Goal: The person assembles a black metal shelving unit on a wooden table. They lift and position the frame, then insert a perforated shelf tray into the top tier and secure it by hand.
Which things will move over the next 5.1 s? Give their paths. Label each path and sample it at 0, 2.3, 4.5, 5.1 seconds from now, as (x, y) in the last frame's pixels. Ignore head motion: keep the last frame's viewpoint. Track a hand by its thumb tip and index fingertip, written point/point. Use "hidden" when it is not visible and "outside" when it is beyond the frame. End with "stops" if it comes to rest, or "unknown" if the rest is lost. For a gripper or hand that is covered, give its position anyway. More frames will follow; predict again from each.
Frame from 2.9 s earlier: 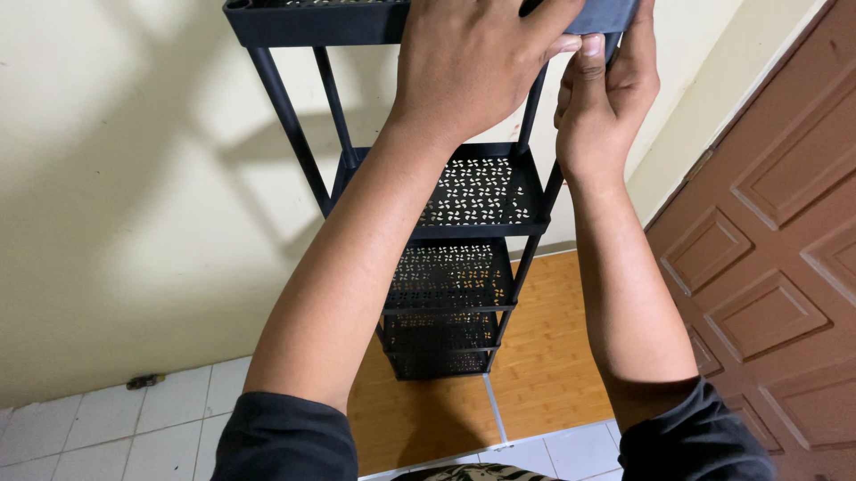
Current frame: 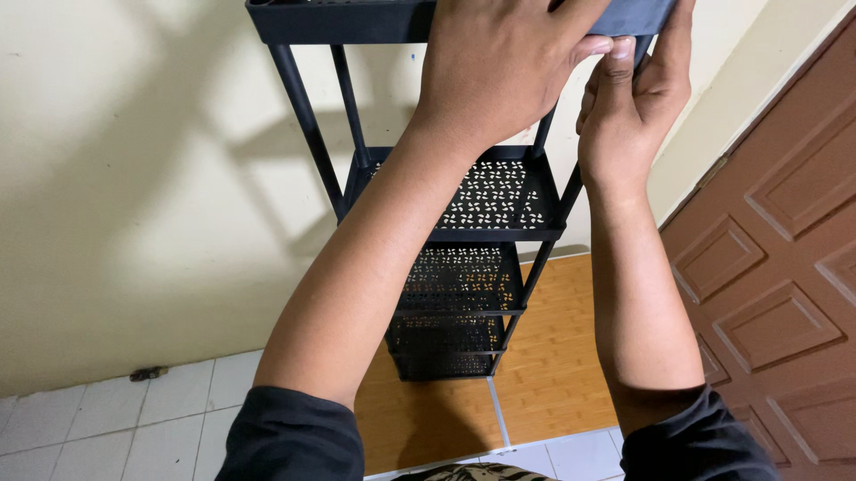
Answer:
black tiered shelving unit: (465, 230) (448, 229) (403, 250) (403, 242)
right hand: (622, 37)/outside (622, 31)/outside (504, 16)/(471, 28) (481, 64)/(466, 49)

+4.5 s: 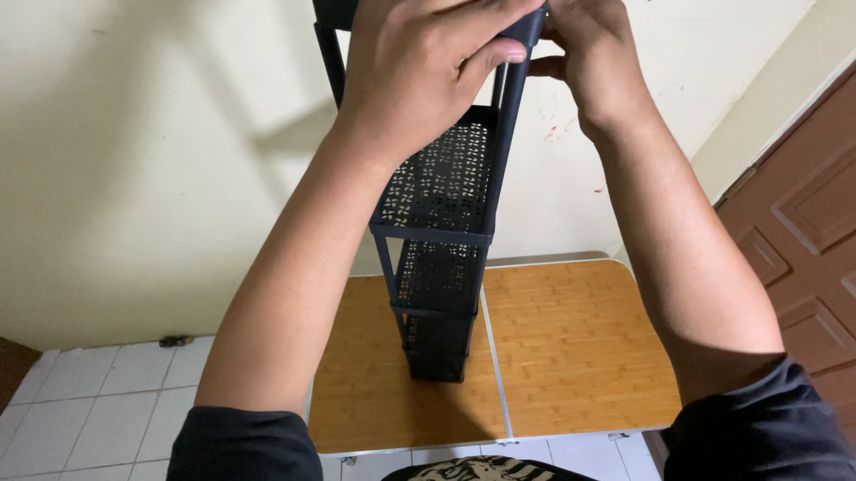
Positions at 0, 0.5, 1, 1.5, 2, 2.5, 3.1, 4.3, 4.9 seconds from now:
black tiered shelving unit: (439, 220) (438, 214) (450, 219) (460, 220) (465, 220) (465, 221) (464, 222) (459, 216) (447, 210)
left hand: (522, 51)/outside (489, 28)/(484, 2) (484, 41)/outside (507, 18)/outside (531, 13)/outside (534, 15)/outside (535, 10)/outside (533, 20)/outside (553, 172)/(532, 117)
right hand: outside/(524, 3) (533, 37)/(518, 23) (544, 30)/outside (558, 37)/outside (569, 31)/outside (572, 31)/outside (573, 26)/outside (576, 40)/outside (617, 13)/(582, 36)

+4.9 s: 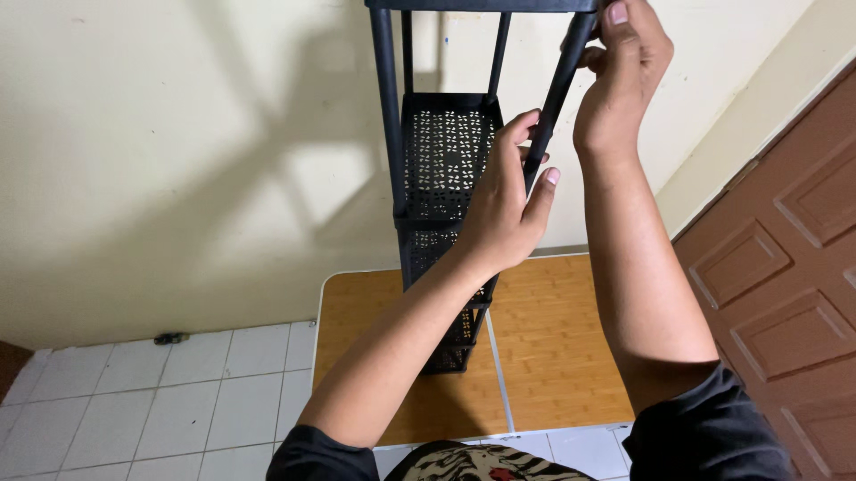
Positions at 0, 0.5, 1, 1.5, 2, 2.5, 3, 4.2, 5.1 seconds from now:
black tiered shelving unit: (448, 207) (438, 204) (473, 206) (477, 204) (487, 188) (493, 189) (489, 191) stops
left hand: (555, 169)/(534, 113) (523, 183)/(516, 132) (488, 191)/(479, 138) (448, 152)/(428, 128) (416, 116)/(401, 106) (420, 94)/(412, 88) outside outside outside/(385, 6)
right hand: (621, 9)/(585, 31) outside outside outside/(671, 10) outside/(691, 7) outside outside outside outside

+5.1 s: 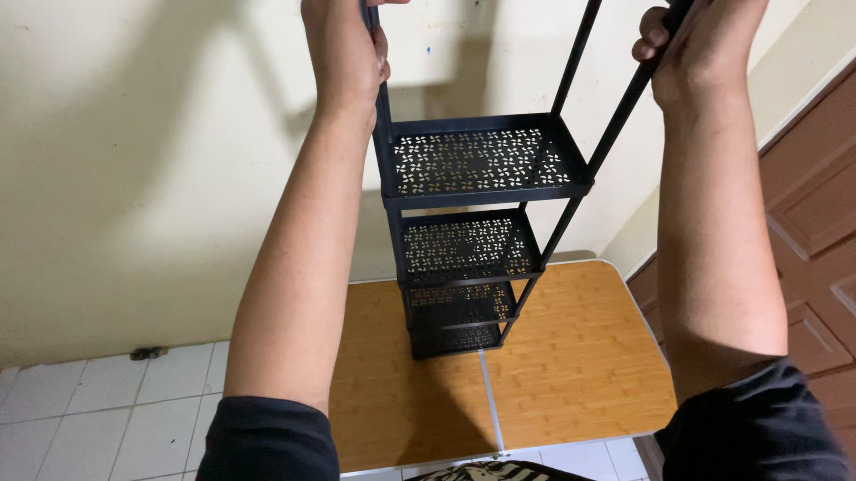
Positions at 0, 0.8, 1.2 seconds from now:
left hand: outside/(373, 11) outside/(364, 2) outside
right hand: outside/(685, 5) outside outside

